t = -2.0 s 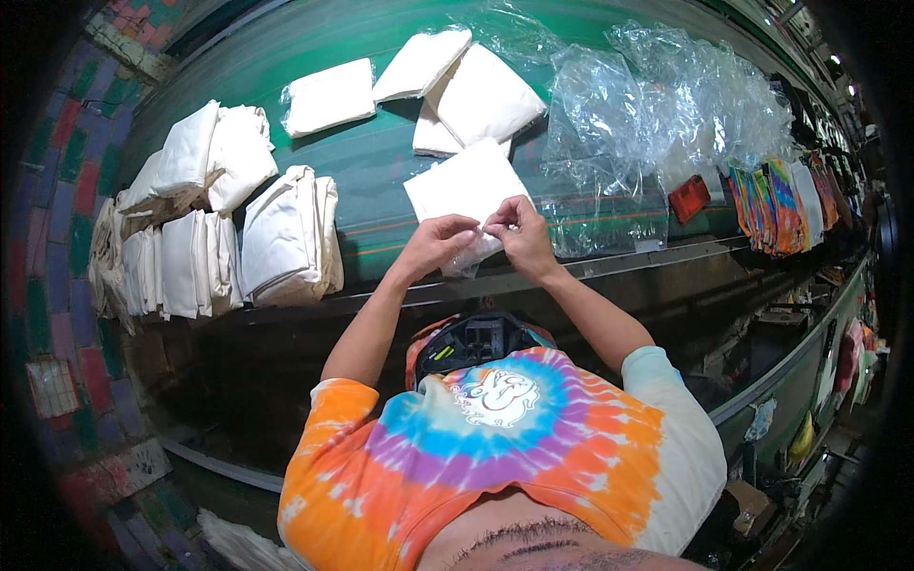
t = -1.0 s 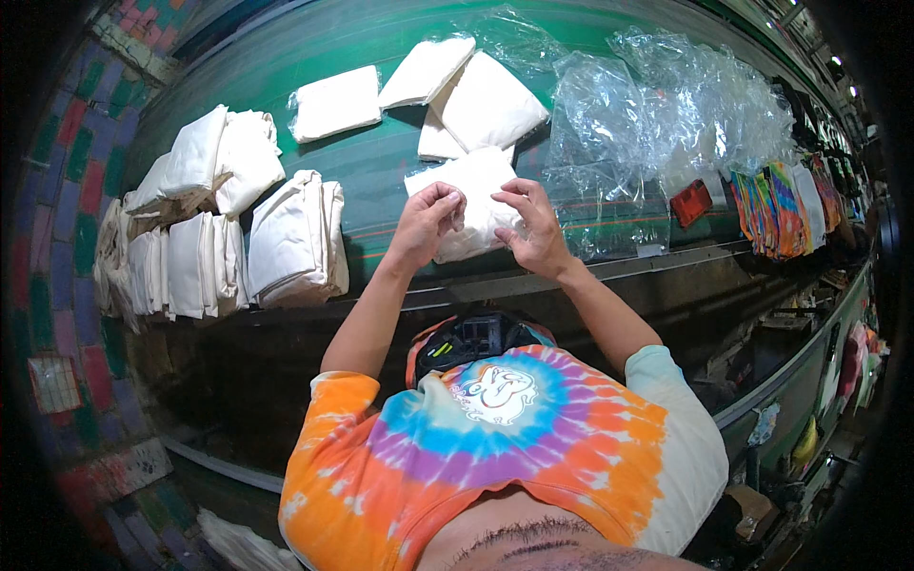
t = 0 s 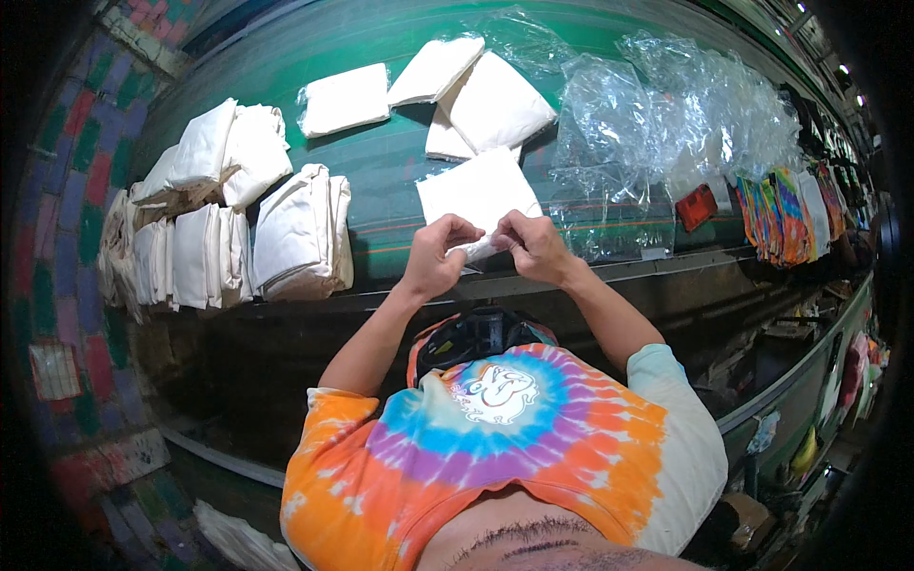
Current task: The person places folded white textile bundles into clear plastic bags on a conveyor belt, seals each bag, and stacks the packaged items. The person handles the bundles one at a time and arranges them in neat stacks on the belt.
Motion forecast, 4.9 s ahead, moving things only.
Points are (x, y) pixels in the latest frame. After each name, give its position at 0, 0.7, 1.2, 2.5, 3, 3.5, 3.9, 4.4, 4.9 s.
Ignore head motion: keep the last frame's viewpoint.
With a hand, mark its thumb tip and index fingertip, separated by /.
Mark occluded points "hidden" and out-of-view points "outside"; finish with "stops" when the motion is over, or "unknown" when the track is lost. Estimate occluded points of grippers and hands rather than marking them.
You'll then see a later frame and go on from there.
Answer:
folded white cloth bundle: (478, 200) (476, 211) (486, 207) (488, 224) (483, 198) (464, 219) (462, 223) (460, 218) (498, 205)
clear plastic bag: (478, 208) (479, 212) (487, 202) (486, 225) (483, 204) (468, 226) (463, 227) (455, 221) (376, 198)
left hand: (456, 250)/(472, 234) (484, 236)/(483, 229) (485, 234)/(484, 229) (481, 238)/(475, 226) (457, 155)/(448, 160) (449, 216)/(440, 210) (404, 205)/(408, 210) (388, 209)/(401, 217) (291, 186)/(301, 186)
right hand: (507, 240)/(502, 233) (527, 221)/(510, 203) (510, 224)/(517, 204) (519, 255)/(502, 247) (518, 259)/(497, 247) (520, 237)/(518, 236) (503, 227)/(502, 231) (500, 225)/(493, 212) (546, 207)/(535, 195)

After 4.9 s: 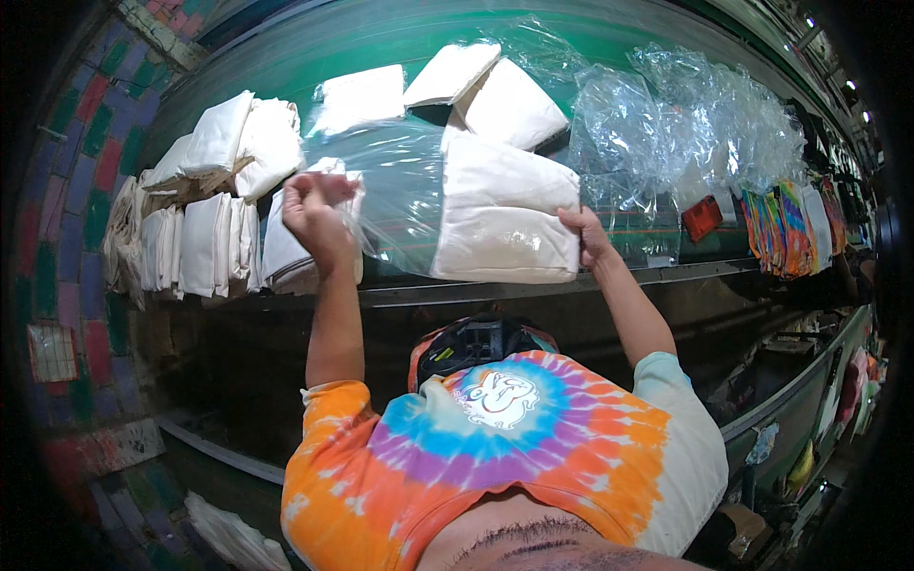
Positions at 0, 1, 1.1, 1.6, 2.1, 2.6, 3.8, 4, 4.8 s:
folded white cloth bundle: (508, 208) (376, 233) stops
clear plastic bag: (393, 193) (404, 225) (413, 216) (568, 171) (647, 105) (610, 107) hidden hidden hidden
folded white cloth bundle: (513, 106) (513, 106) (513, 106) (513, 106) (513, 111) (522, 107) (442, 202) (440, 206) (437, 216)
clear plastic bag: (513, 106) (513, 106) (513, 106) (513, 106) (513, 111) (522, 107) (442, 202) (440, 206) (437, 216)
left hand: (309, 176)/(320, 176) (332, 213)/(343, 209) (350, 192)/(361, 191) (412, 166)/(420, 167) (484, 137)/(480, 138) (508, 123)/(504, 121) (460, 226)/(452, 200) (463, 233)/(452, 203) (471, 235)/(466, 221)
right hand: (557, 211)/(546, 199) (493, 175)/(465, 175) (508, 178)/(453, 183) (624, 160)/(622, 158) (697, 129)/(695, 125) (560, 192)/(555, 194) (486, 229)/(493, 209) (472, 226)/(474, 208) (472, 224)/(473, 210)

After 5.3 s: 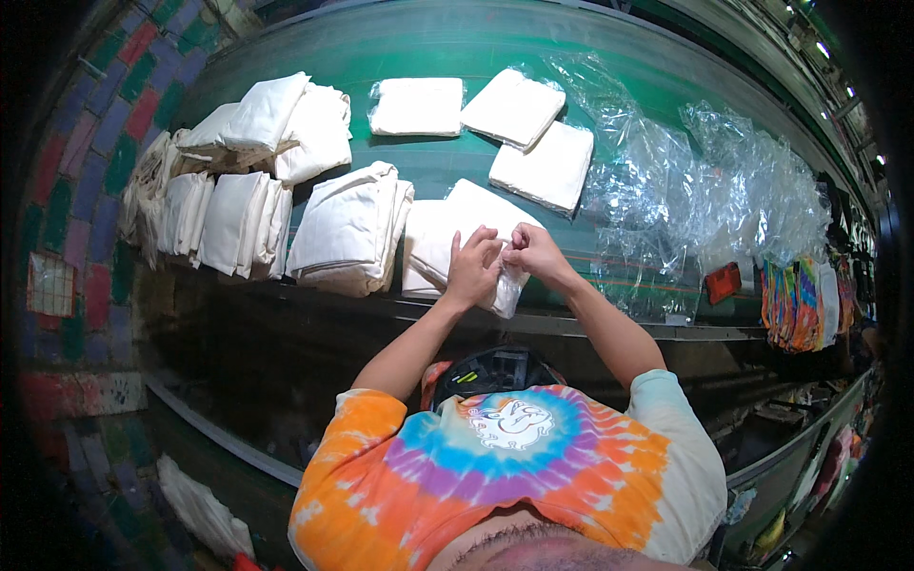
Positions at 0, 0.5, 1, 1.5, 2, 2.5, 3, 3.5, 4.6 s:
clear plastic bag: (478, 240) (483, 235) (477, 234) (483, 232) (489, 236) (484, 229) (484, 222) stops
left hand: (500, 263)/(501, 248) (495, 262)/(501, 237) (483, 241)/(484, 235) (501, 225)/(494, 217) (479, 230)/(483, 223) (473, 220)/(475, 225) (507, 267)/(506, 254) (492, 238)/(492, 234) (490, 248)/(483, 245)
right hand: (507, 256)/(515, 247) (502, 252)/(502, 243) (509, 242)/(508, 229) (521, 251)/(521, 240) (528, 255)/(529, 245) (526, 241)/(526, 230) (518, 251)/(533, 223) (506, 236)/(519, 179) (508, 251)/(503, 237)

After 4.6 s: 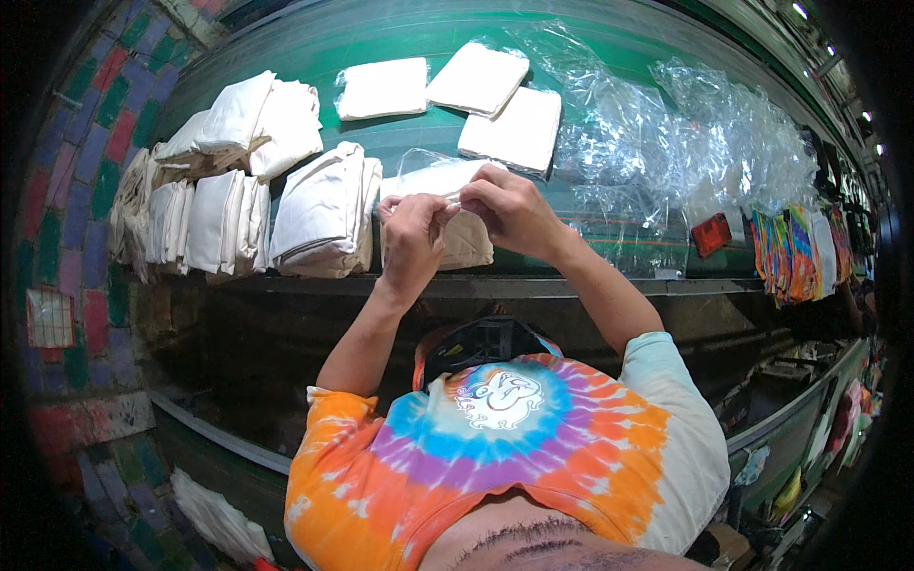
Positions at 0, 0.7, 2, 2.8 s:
folded white cloth bundle: (440, 186) (444, 189) (487, 221) (520, 190)
clear plastic bag: (440, 180) (444, 189) (493, 224) (381, 193)
left hand: (456, 209)/(449, 207) (452, 207)/(441, 203) (439, 188)/(430, 196) (282, 173)/(298, 177)
right hand: (476, 211)/(467, 196) (479, 224)/(476, 216) (516, 230)/(516, 224) (572, 176)/(563, 167)

